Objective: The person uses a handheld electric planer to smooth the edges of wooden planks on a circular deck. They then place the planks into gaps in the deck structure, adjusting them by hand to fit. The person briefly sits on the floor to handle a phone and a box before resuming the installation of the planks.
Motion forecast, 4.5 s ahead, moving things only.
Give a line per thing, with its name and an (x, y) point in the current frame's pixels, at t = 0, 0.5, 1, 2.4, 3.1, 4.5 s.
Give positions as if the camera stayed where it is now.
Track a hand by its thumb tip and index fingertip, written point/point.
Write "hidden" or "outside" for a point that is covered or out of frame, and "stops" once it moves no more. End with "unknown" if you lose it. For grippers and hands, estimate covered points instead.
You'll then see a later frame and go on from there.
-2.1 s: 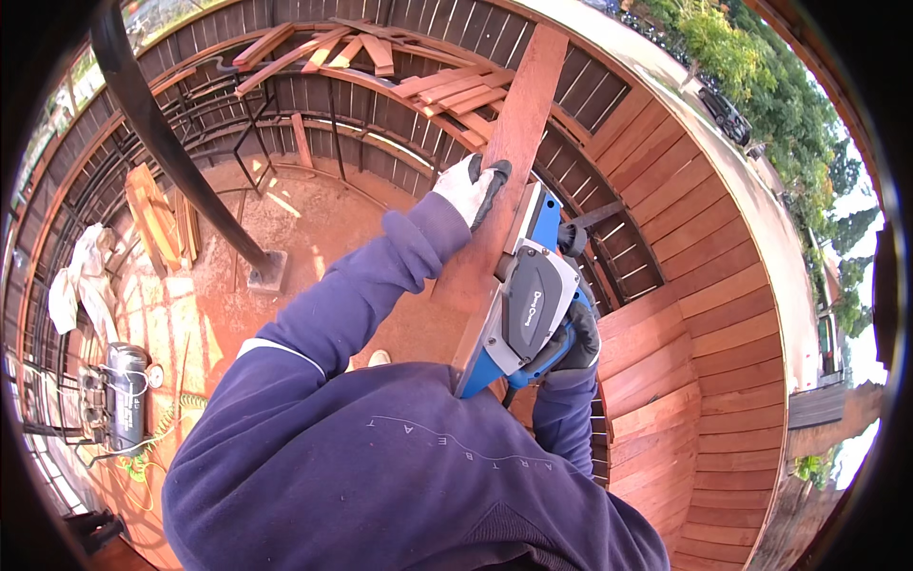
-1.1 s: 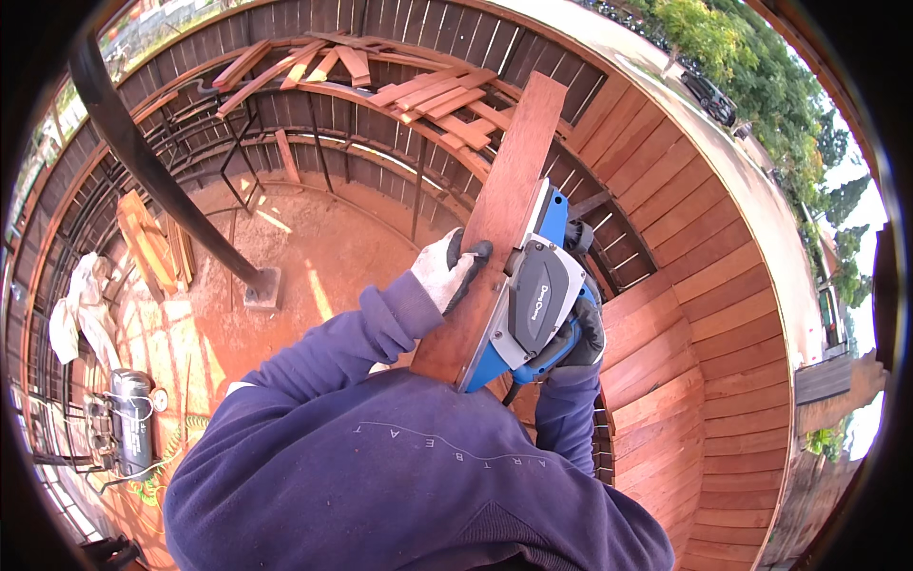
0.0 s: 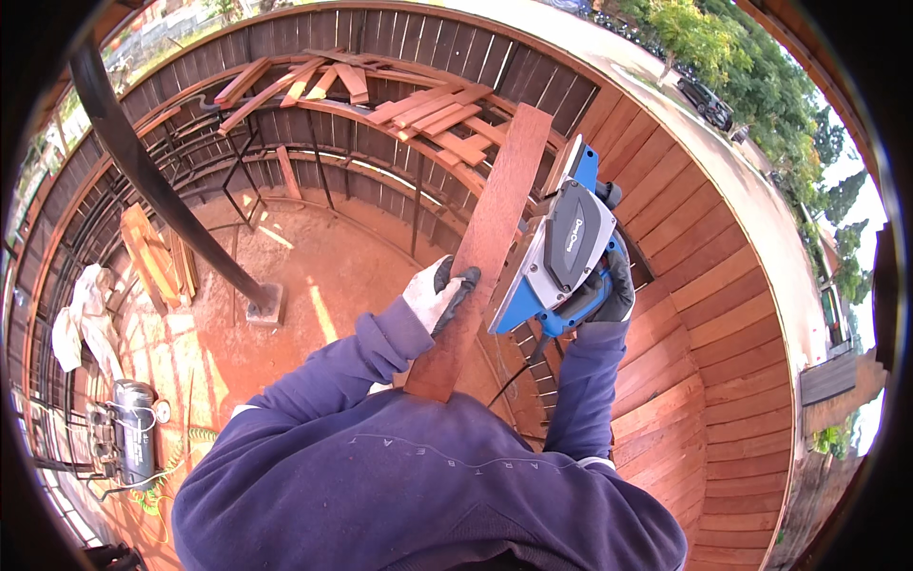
blue electric planer: (564, 246) (506, 312) (496, 317) (515, 311) (558, 277) (649, 277)
reddish wooden plank: (488, 246) (449, 135) (467, 131) (485, 212) (503, 261) (494, 257)
left hand: (462, 280)/(467, 273) (450, 118)/(445, 130) (470, 119)/(457, 131) (470, 235)/(469, 232) (473, 303)/(479, 285) (481, 274)/(484, 274)
right hand: (619, 257)/(609, 232) (568, 315)/(563, 288) (556, 317)/(547, 289) (569, 317)/(566, 288) (611, 292)/(604, 263) (695, 278)/(698, 269)

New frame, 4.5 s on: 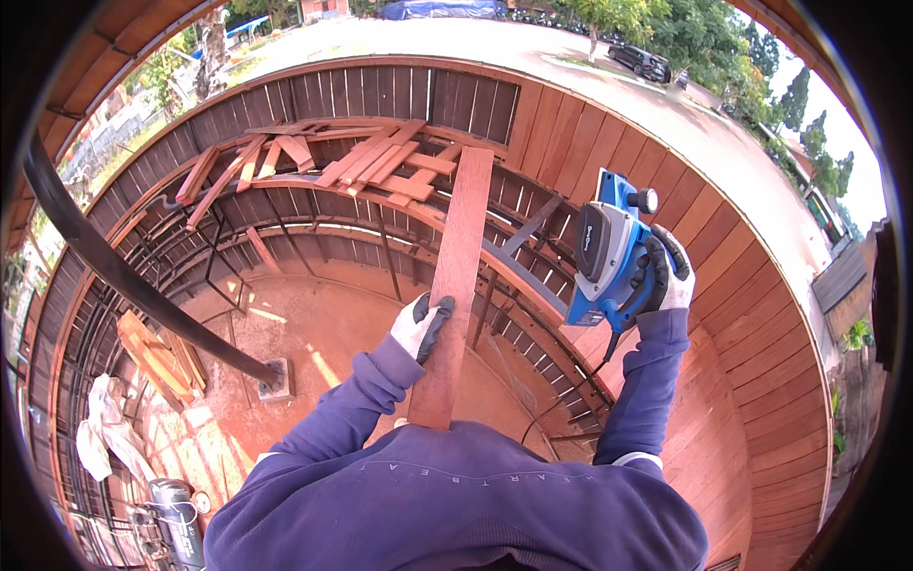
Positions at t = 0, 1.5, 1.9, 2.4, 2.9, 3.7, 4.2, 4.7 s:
blue electric planer: (611, 254) (651, 482) (654, 470) (641, 376) (538, 350) (524, 348) (542, 342) (570, 320)
reddish wooden plank: (456, 283) (510, 234) (513, 239) (528, 185) (474, 188) (485, 194) (510, 239) (524, 276)
left hand: (447, 302)/(453, 301) (517, 215)/(524, 220) (513, 214)/(520, 220) (529, 155)/(530, 165) (472, 162)/(473, 169) (482, 186)/(485, 187) (497, 256)/(503, 255) (499, 312)/(507, 302)
right hand: (655, 239)/(658, 229) (680, 481)/(692, 471) (685, 470)/(697, 461) (684, 418)/(703, 391) (593, 359)/(598, 329) (577, 347)/(578, 317) (592, 348)/(596, 321) (621, 322)/(620, 298)

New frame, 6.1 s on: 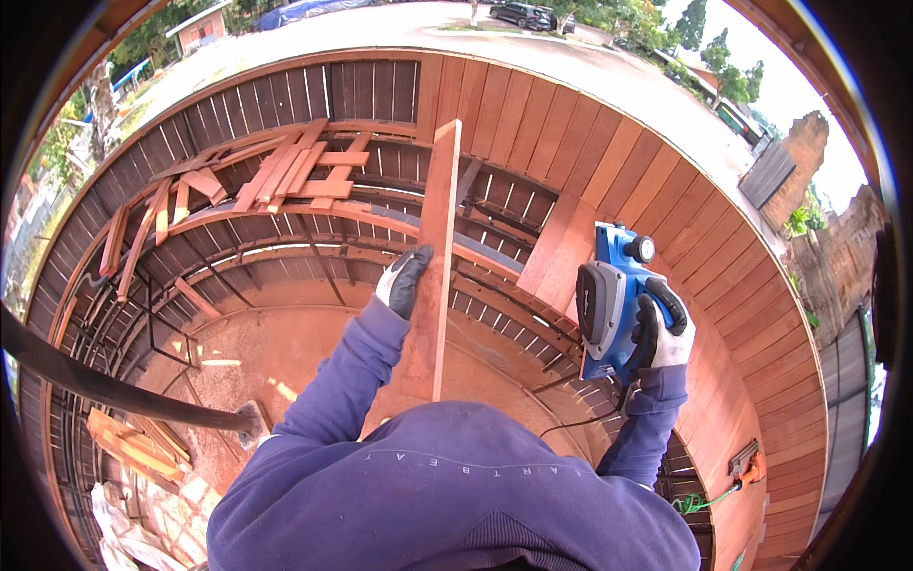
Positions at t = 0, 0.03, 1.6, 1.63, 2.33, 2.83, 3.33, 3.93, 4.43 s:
blue electric planer: (616, 303) (617, 307) (659, 359) (659, 355) (661, 336) stops
reddish wooden plank: (435, 260) (437, 260) (447, 231) (451, 229) (509, 200) (502, 222) (518, 222) (526, 235) (530, 236)
left hand: (423, 249)/(436, 245) (426, 248)/(431, 241) (439, 250)/(429, 247) (443, 249)/(433, 245) (485, 221)/(478, 220) (488, 227)/(503, 215) (525, 218)/(527, 223) (534, 226)/(532, 231) (536, 228)/(537, 230)
right hand: (645, 298)/(652, 284) (647, 304)/(654, 290) (674, 365)/(676, 347) (674, 360)/(676, 342) (687, 331)/(692, 308) (542, 288)/(553, 264) (502, 269)/(508, 273) (504, 293)/(496, 294) (507, 297)/(496, 299)

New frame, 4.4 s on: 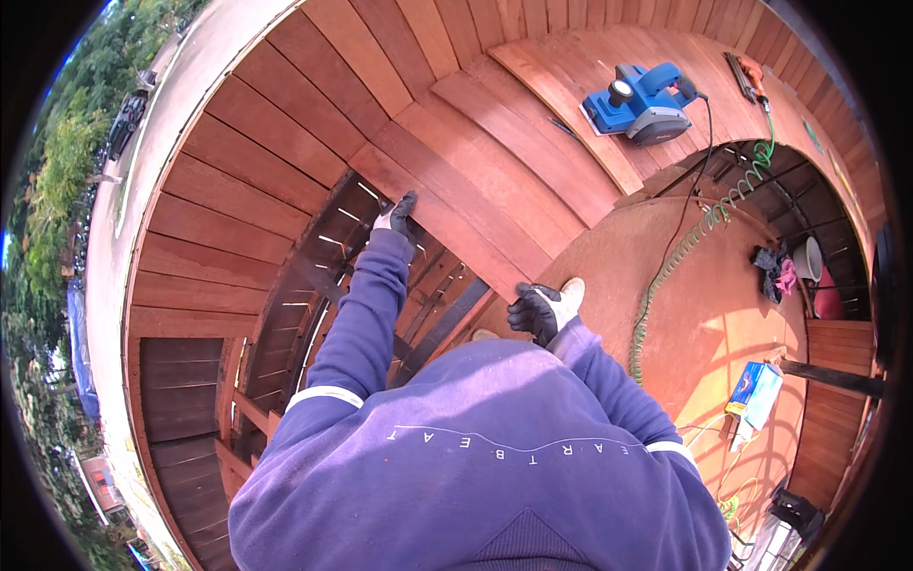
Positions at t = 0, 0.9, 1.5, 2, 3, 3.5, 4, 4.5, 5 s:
reddish wooden plank: (441, 221) (438, 222) (435, 221) (438, 221) (419, 199) stops
reddish wooden plank: (528, 146) (528, 146) (528, 146) (528, 146) (528, 146) (521, 136) (412, 190) (396, 267) (459, 184)
left hand: (410, 195)/(410, 192) (431, 238)/(444, 244) (448, 249)/(449, 248) (405, 212)/(410, 212) (396, 327)/(369, 326) (398, 323)/(368, 324) (424, 223)/(422, 207) (376, 259)/(380, 257) (446, 187)/(446, 179)
right hand: (523, 284)/(517, 296) (528, 299)/(521, 305) (525, 308)/(521, 311) (556, 291)/(548, 291) (555, 197)/(541, 155) (565, 163)/(550, 141) (512, 263)/(480, 206) (561, 279)/(547, 262) (546, 288)/(542, 203)

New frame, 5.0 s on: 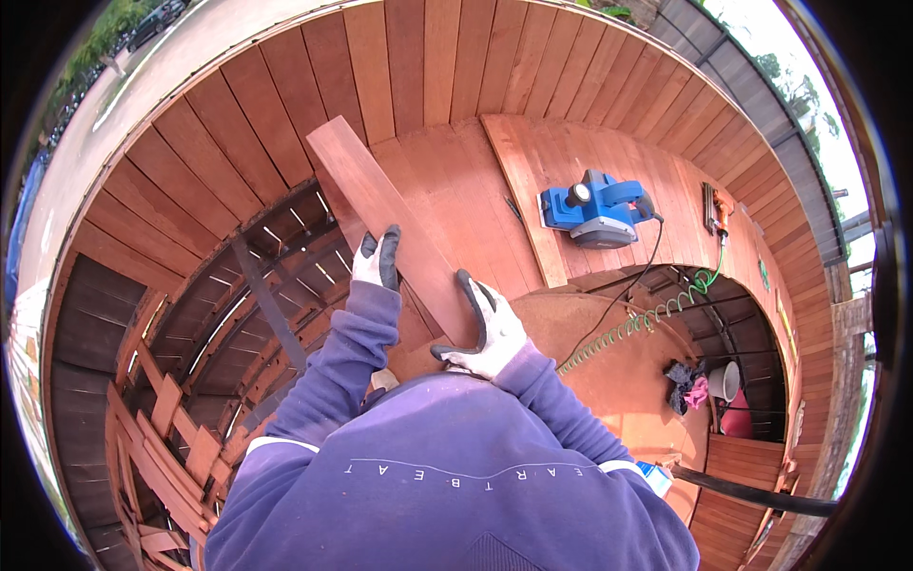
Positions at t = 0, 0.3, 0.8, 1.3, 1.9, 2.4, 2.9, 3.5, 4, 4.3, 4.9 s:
reddish wooden plank: (399, 231) (474, 206) stops
light orange wooden plank: (525, 197) (525, 197) (525, 197) (527, 190) (497, 176) (360, 209) (379, 323) (373, 309) (316, 244) (340, 278) (354, 269)
left hand: (389, 229)/(391, 220) (456, 235)/(447, 217) (432, 276)/(433, 266) (443, 274)/(445, 264) (435, 232)/(441, 220) (358, 235)/(362, 213) (341, 346)/(363, 302) (329, 297)/(318, 239) (304, 271)/(310, 264) (334, 277)/(333, 278) (351, 265)/(348, 276)
right hand: (445, 348)/(466, 273) (483, 291)/(508, 245) (533, 288)/(548, 256) (534, 282)/(548, 255) (532, 304)/(526, 284) (459, 294)/(448, 270) (500, 317)/(495, 314) (478, 372)/(471, 357) (487, 324)/(484, 304) (497, 404)/(496, 395) (521, 462)/(520, 461)

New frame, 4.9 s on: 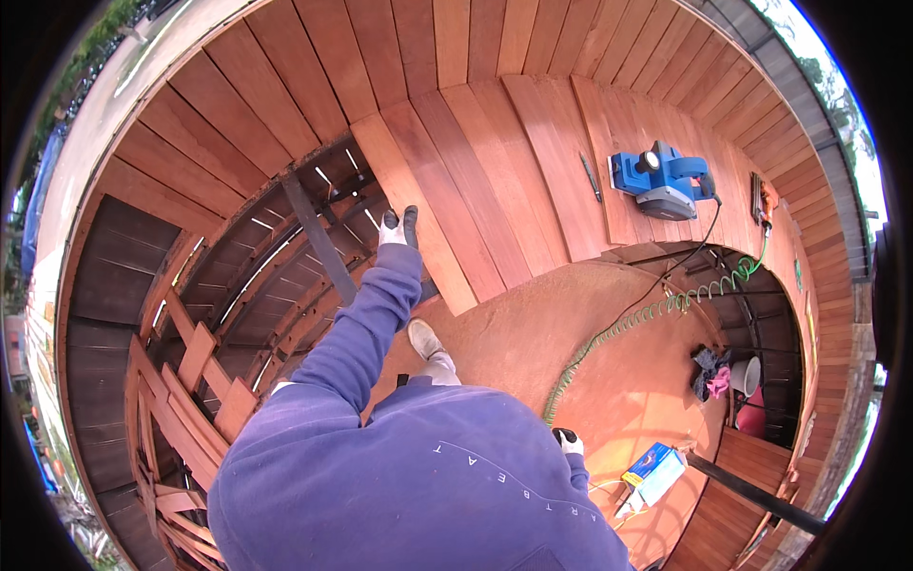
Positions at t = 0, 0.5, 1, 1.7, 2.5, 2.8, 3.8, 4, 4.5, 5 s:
left hand: (413, 209)/(407, 220) (390, 206)/(364, 189) (541, 344)/(534, 344) (656, 390)/(650, 388) (682, 421)/(677, 416) (708, 466)/(704, 462) (659, 451)/(659, 449) (663, 462)/(661, 463) (655, 463)/(652, 461) (654, 459)/(653, 463)
right hand: (559, 428)/(557, 426) (564, 450)/(560, 450) (534, 492)/(528, 491) (596, 496)/(591, 494) (634, 493)/(627, 495) (653, 488)/(648, 496) (658, 467)/(658, 473) (656, 462)/(656, 465) (662, 462)/(658, 469) (653, 473)/(649, 479)

